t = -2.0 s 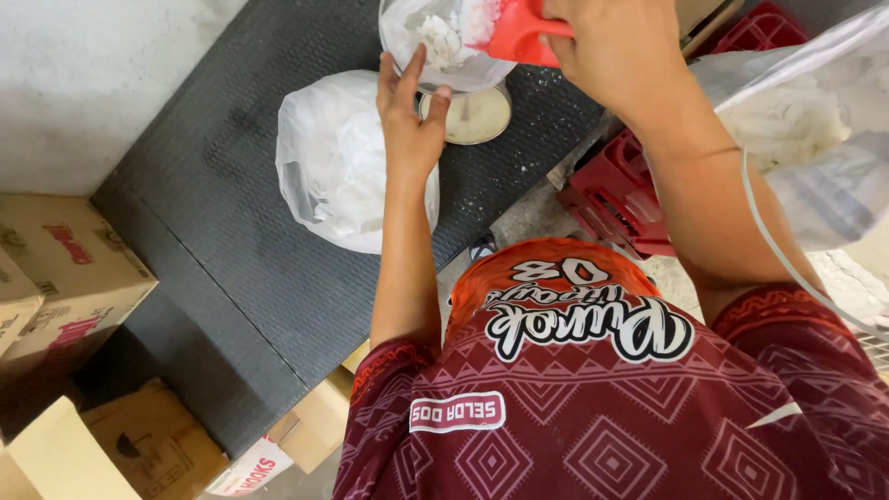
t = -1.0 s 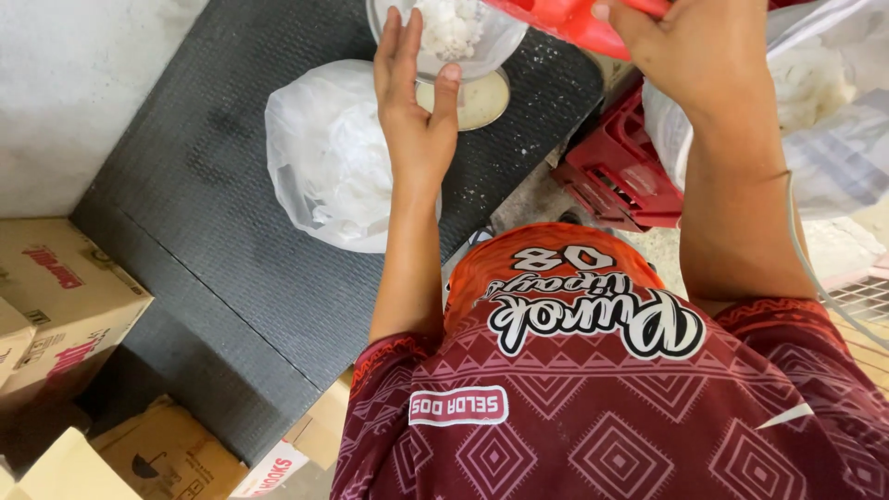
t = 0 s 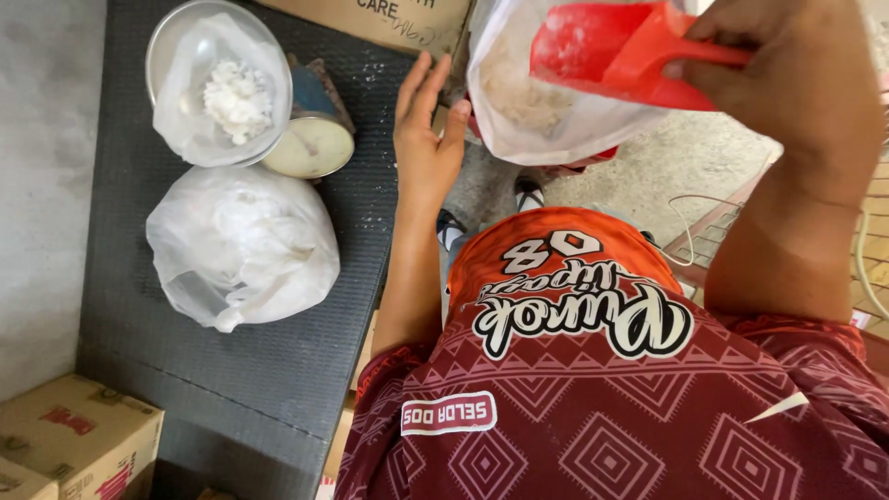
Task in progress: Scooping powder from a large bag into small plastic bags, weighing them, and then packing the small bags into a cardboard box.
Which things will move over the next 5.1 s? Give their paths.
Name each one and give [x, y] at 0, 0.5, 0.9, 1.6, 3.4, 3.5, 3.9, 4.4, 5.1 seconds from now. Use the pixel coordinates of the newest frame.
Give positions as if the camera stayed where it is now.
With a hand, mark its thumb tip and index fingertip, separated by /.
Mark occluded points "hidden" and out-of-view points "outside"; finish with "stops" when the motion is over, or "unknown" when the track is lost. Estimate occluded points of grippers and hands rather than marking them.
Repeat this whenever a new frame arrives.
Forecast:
red plastic scoop: [622, 53] [567, 58] [559, 65] [546, 56] hidden hidden [298, 65] [423, 45] [607, 14]
left hand: [464, 104]/[446, 60] [519, 129]/[503, 91] [524, 125]/[507, 89] [520, 120]/[509, 87] [245, 161]/[200, 147] [243, 163]/[198, 147] [238, 169]/[186, 150] [317, 122]/[281, 95] [481, 87]/[467, 51]
right hand: [674, 71]/[700, 47] [597, 61]/[597, 59] [592, 67]/[587, 69] [582, 66]/[577, 58] unknown

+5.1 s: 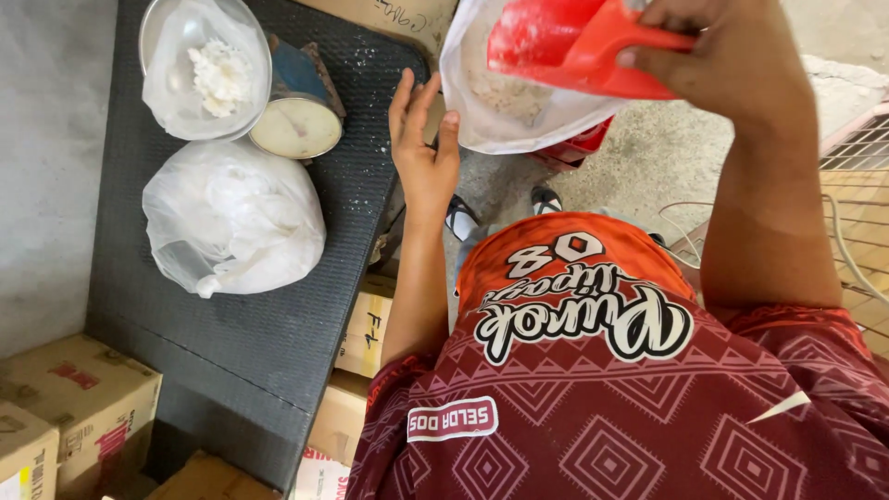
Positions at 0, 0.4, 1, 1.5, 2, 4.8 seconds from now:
red plastic scoop: [576, 47] [535, 34] [560, 23] [551, 40] [556, 89] [361, 90]
left hand: [451, 113]/[436, 79] [468, 112]/[457, 77] [500, 106]/[492, 68] [499, 103]/[493, 69] [473, 110]/[458, 72] [298, 160]/[249, 131]
right hand: [635, 60]/[652, 43] [571, 46]/[566, 41] [591, 37]/[582, 34] [571, 58]/[571, 37] [607, 104]/[612, 86] [422, 74]/[425, 64]

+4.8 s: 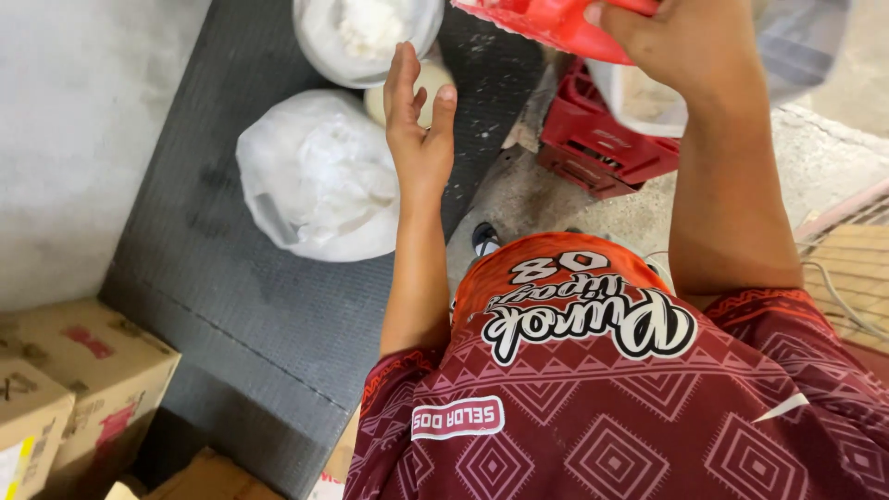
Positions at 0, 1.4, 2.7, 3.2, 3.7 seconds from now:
red plastic scoop: [549, 21] [753, 27] [693, 74] [734, 69] [749, 63]
left hand: [450, 88]/[408, 46] [666, 53]/[682, 25] [684, 73]/[699, 32] [683, 101]/[688, 48] [649, 119]/[623, 74]
right hand: [628, 12]/[635, 1] [774, 52]/[769, 52] [723, 98]/[726, 77] [767, 96]/[782, 81] [795, 88]/[810, 85]

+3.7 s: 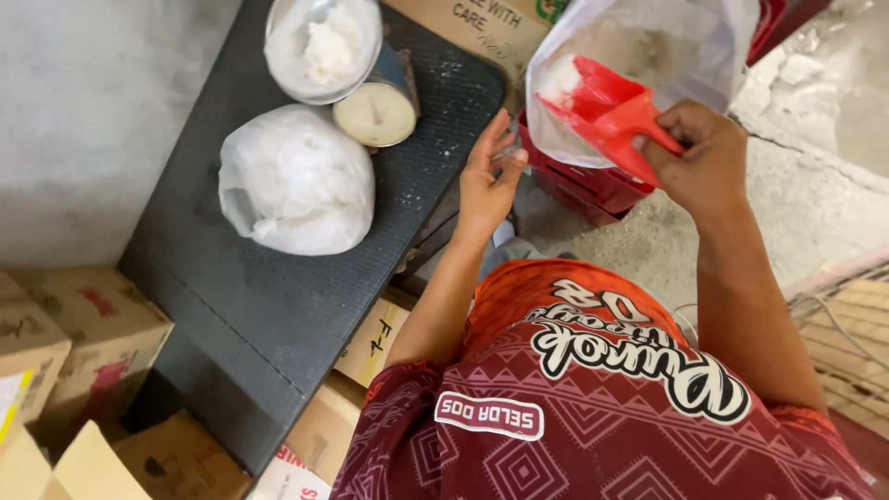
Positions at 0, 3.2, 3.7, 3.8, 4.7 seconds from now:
red plastic scoop: [606, 115] [643, 107] [596, 86] [590, 84] [576, 97]
left hand: [522, 155]/[501, 114] [466, 115]/[458, 69] [523, 155]/[519, 118] [526, 155]/[519, 119] [519, 143]/[501, 103]
right hand: [644, 140]/[655, 139] [681, 132]/[692, 120] [612, 105]/[621, 96] [612, 99]/[614, 89] [614, 116]/[632, 108]

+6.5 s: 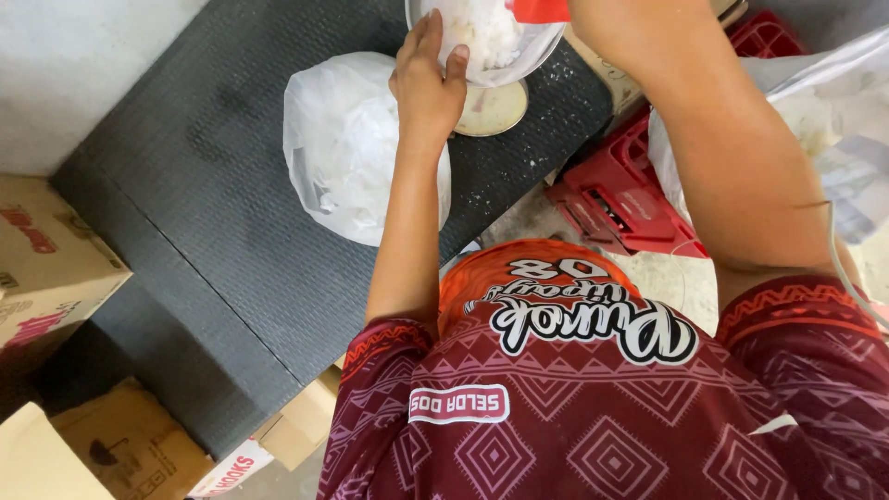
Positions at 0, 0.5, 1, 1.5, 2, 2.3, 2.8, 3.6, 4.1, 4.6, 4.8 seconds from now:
red plastic scoop: [569, 25] [585, 24] [687, 56] [871, 110] [870, 143] [815, 122] [806, 136] outside [802, 61] [619, 4] [625, 3]
left hand: [460, 48]/[435, 12] [474, 47]/outside [581, 57]/[563, 1] [732, 95]/[739, 39] [774, 160]/[791, 116] [776, 176]/[778, 129] [788, 173]/[790, 130] [817, 136]/[829, 91] [586, 78]/[581, 21] [524, 76]/[504, 29] [525, 78]/[503, 33]

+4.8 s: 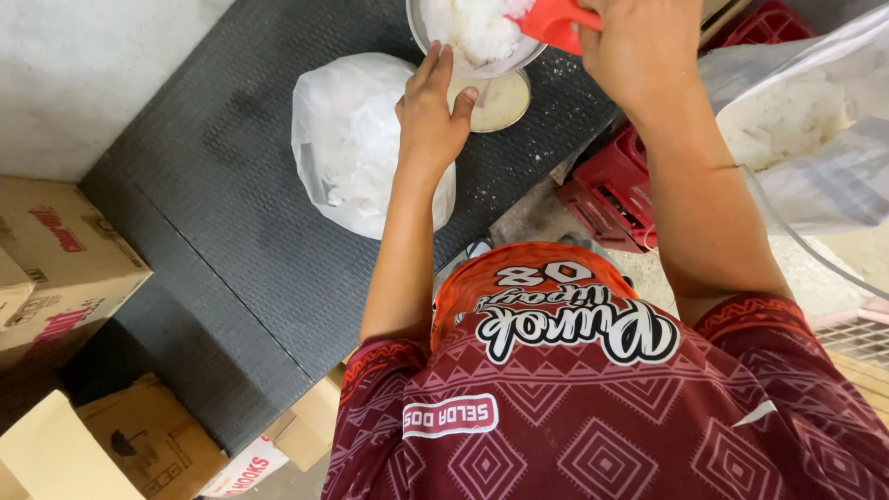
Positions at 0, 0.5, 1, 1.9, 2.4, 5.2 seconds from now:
red plastic scoop: [551, 22] [577, 36] [667, 74] outside [794, 195] [811, 168]
small clear plastic bag of powder: [475, 28] [475, 28] [475, 28] [475, 28] [475, 28] [536, 7]
left hand: [470, 92]/[446, 49] [483, 85]/[455, 34] [523, 81]/[503, 38] [719, 160]/[728, 114] [713, 232]/[714, 182] [491, 5]/[473, 29]
right hand: [593, 30]/[593, 10] [615, 42]/[633, 23] [686, 57]/[714, 67] outside [820, 207]/[840, 186] outside

